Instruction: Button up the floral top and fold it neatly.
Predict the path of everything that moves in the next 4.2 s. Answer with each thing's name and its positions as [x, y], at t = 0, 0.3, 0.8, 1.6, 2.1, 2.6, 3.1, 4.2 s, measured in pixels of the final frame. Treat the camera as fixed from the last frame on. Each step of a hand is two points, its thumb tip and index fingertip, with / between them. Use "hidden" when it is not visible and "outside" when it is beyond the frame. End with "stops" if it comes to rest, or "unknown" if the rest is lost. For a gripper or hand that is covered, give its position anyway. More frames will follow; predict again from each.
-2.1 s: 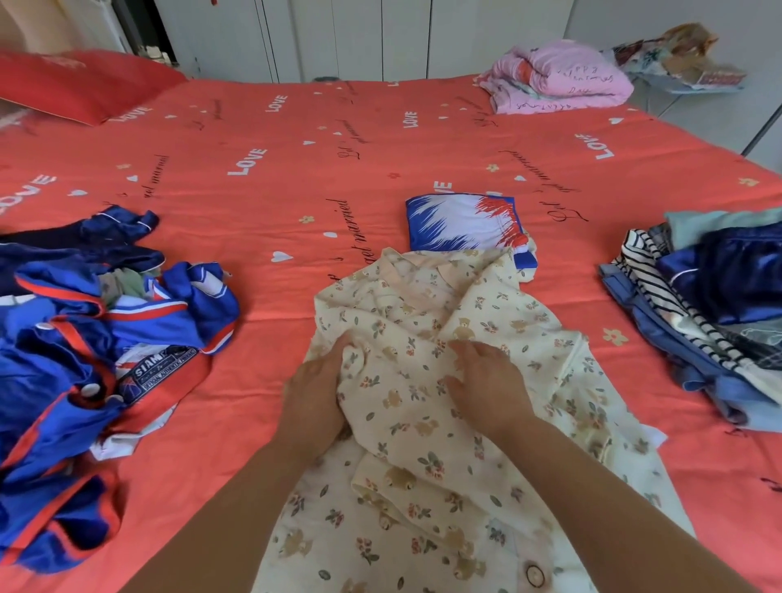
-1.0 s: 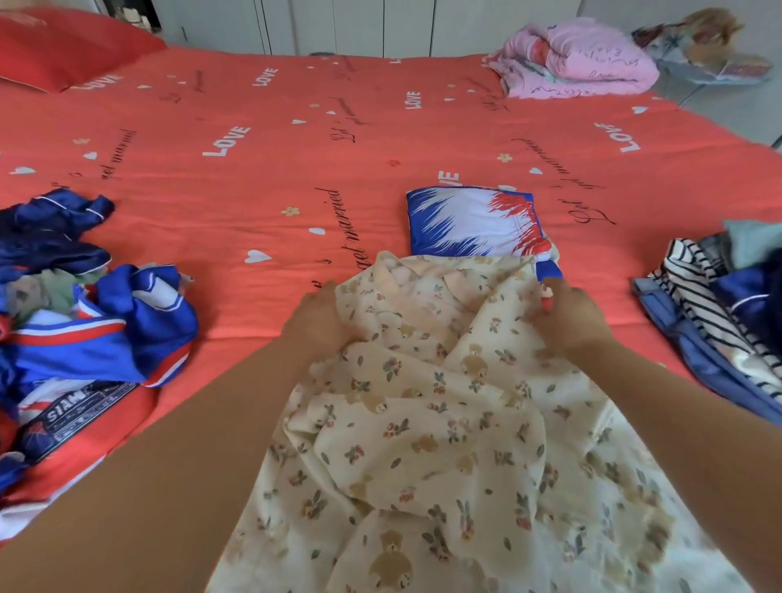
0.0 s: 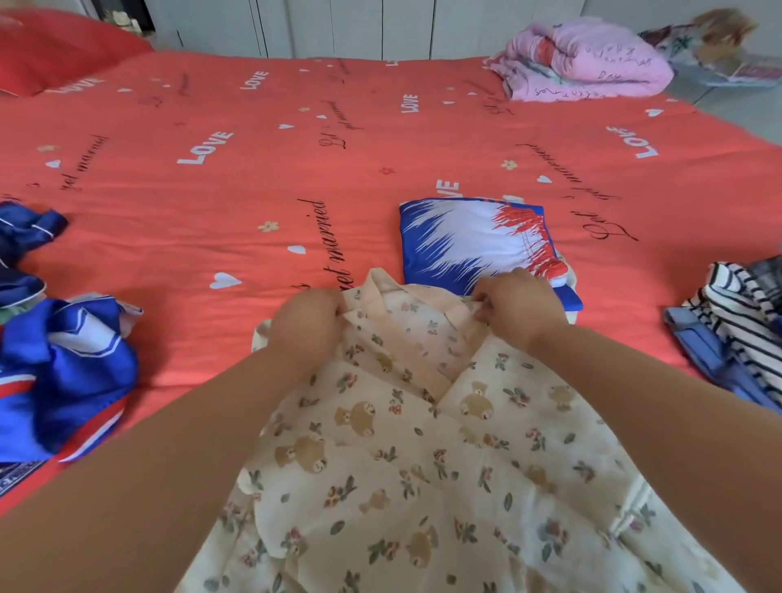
cream floral bear-print top: [440, 452] [435, 427] [436, 421] [421, 432] outside outside outside outside
left hand: [337, 311]/[339, 314] [326, 265]/[331, 268] [334, 275]/[303, 262] [270, 255]/[263, 268] [98, 324]/[115, 304] outside outside/[153, 545] outside/[243, 521]
right hand: [481, 300]/[477, 292] [491, 268]/[495, 267] [507, 249]/[522, 254] [549, 265]/[553, 264] outside outside outside outside/[592, 533]

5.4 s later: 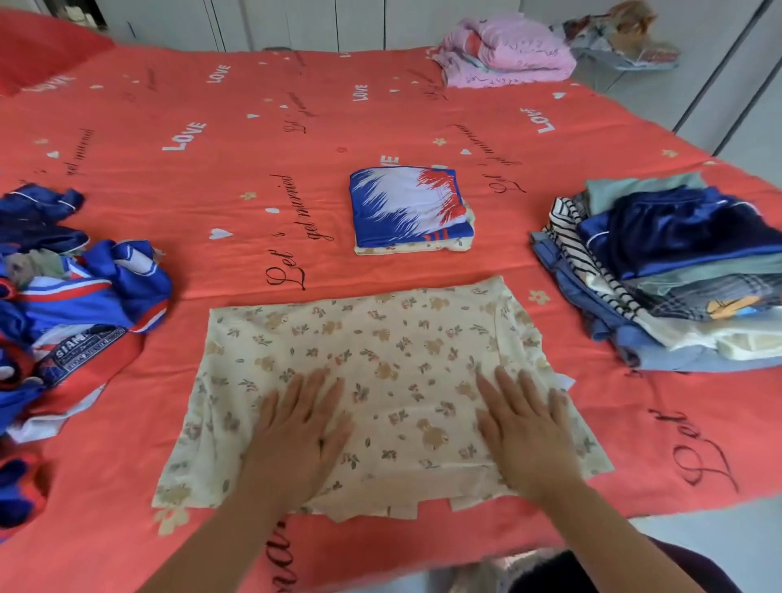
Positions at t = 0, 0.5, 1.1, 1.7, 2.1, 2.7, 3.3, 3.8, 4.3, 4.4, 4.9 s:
cream floral bear-print top: [379, 397] [351, 406] [362, 400] [281, 427] [285, 410] [295, 415] [295, 407] [392, 276] [412, 213] [409, 205] [409, 205]
left hand: [341, 425]/[332, 371] [525, 356]/[501, 365] [505, 367]/[515, 353] [185, 466]/[197, 417] [198, 433]/[201, 380] [268, 368]/[265, 328] [247, 375]/[232, 338] [355, 222]/[326, 187] [388, 181]/[363, 164] [399, 184]/[378, 158] [405, 217]/[391, 197]
right hand: [490, 412]/[482, 367] [520, 416]/[520, 420] [509, 324]/[518, 322] [228, 360]/[238, 327] [307, 419]/[320, 371] [318, 377]/[320, 338] [355, 361]/[332, 319] [443, 223]/[431, 191] [443, 181]/[445, 165] [428, 178]/[430, 159] [417, 216]/[421, 198]

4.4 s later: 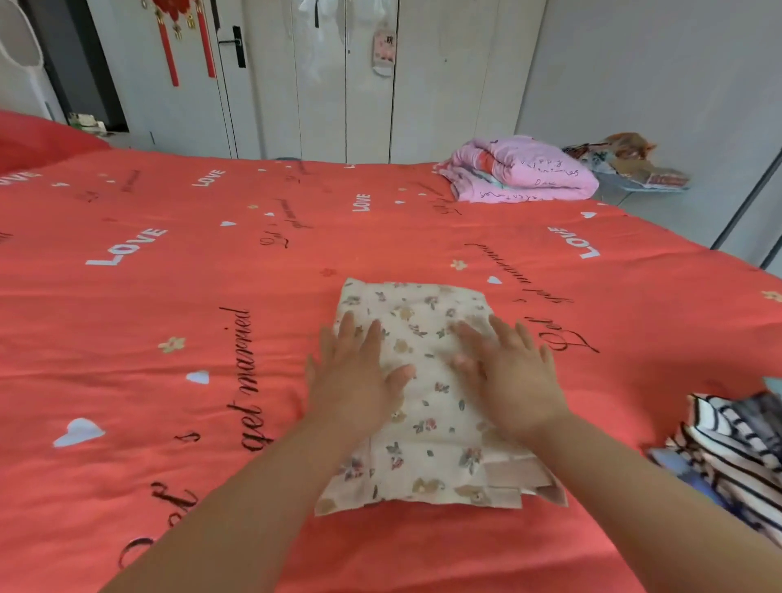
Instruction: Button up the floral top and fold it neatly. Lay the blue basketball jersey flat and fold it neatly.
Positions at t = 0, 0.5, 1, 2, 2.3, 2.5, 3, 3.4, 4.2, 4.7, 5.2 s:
left hand: [409, 358]/[375, 310] [415, 399]/[393, 359] outside/[203, 561] unknown
right hand: [458, 350]/[458, 315] [436, 400]/[440, 364] outside/[317, 519] outside unknown

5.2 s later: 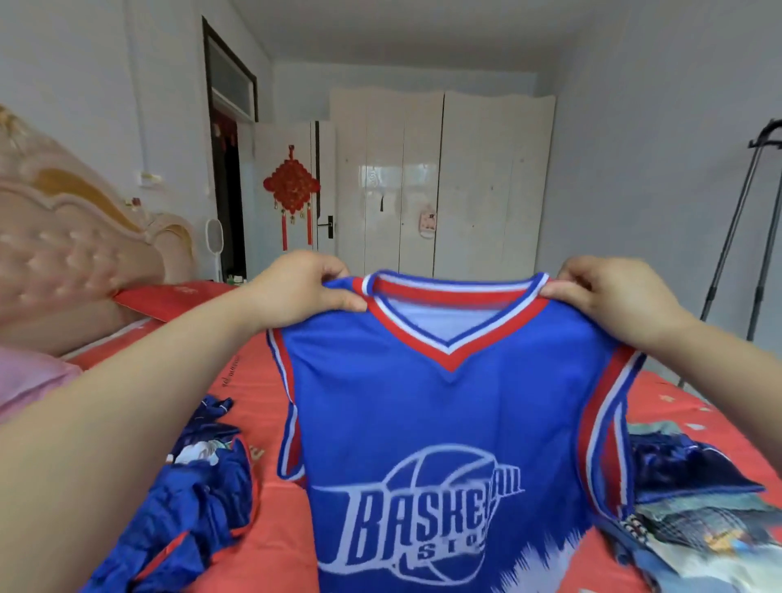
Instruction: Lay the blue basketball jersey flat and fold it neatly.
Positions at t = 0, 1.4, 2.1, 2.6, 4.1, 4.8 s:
blue basketball jersey: [452, 440] [435, 337] outside [420, 561] [410, 580] [351, 563]
left hand: [367, 298]/[345, 296] [329, 242]/[327, 245] outside [338, 467]/[336, 469] [507, 589]/[520, 573] outside
right hand: [536, 282]/[559, 290] [580, 252]/[572, 256] outside [491, 460]/[491, 465] [515, 539]/[512, 566] [331, 555]/[339, 537]

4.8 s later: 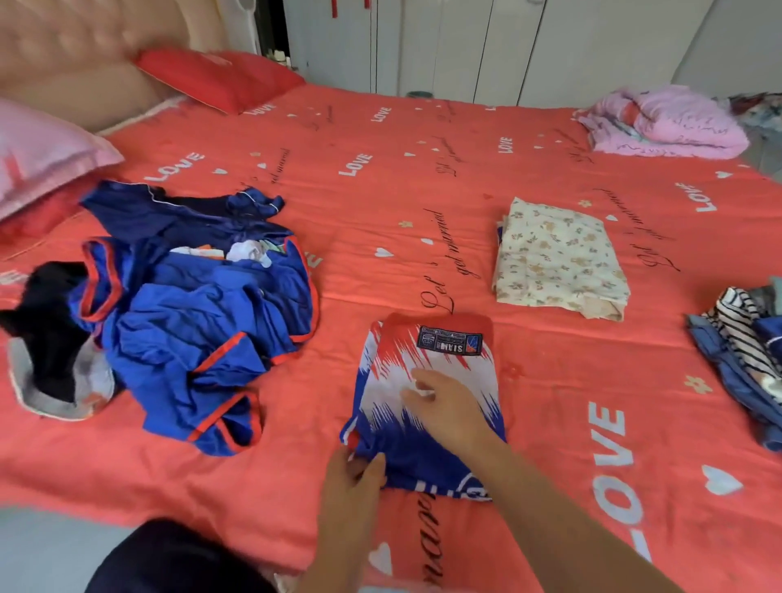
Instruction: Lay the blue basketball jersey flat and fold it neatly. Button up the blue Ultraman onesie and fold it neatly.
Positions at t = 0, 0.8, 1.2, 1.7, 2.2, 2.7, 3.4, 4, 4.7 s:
blue basketball jersey: [425, 397] [423, 407] [433, 424] [440, 448] [479, 410] [574, 296] [549, 264] stops
blue Ultraman onesie with red trim: [202, 336] [202, 336] [202, 336] [202, 336] [202, 336] [202, 336] [202, 336] [202, 336] [201, 319]
left hand: [382, 451]/[369, 438] [359, 444]/[343, 448] [372, 460]/[353, 427] [403, 433]/[382, 378] [440, 377]/[420, 322] [551, 255]/[528, 216] [542, 280]/[530, 255] [459, 296]/[457, 286] [208, 343]/[192, 303]
right hand: [402, 387]/[410, 367] [478, 480]/[478, 451] [525, 481]/[505, 449] [490, 449]/[482, 409] [557, 399]/[535, 347] [650, 281]/[628, 245] [563, 282]/[566, 268] [501, 313]/[491, 297] [223, 319]/[229, 269]

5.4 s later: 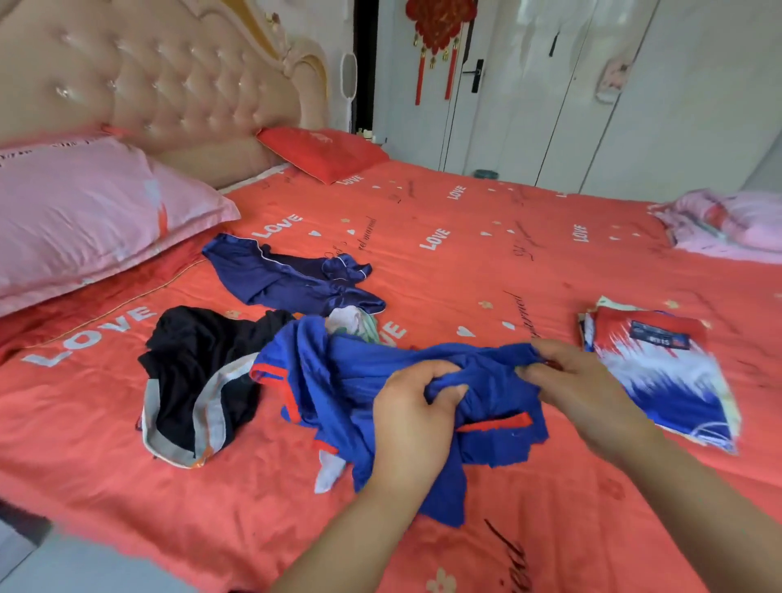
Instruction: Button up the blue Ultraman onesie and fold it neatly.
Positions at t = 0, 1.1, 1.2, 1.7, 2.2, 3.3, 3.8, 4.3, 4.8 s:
blue Ultraman onesie with red trim: [397, 397] [597, 591] outside [595, 588] outside outside outside [594, 583] outside
left hand: [464, 380]/[466, 368] [582, 541]/[594, 533] [694, 579]/[705, 552] outside/[588, 512] [591, 495]/[606, 491] [568, 564]/[568, 522] [590, 480]/[608, 497] [535, 428]/[524, 456] [596, 554]/outside
right hand: [513, 374]/[493, 367] outside/[569, 502] outside/[651, 530] outside outside outside outside outside outside

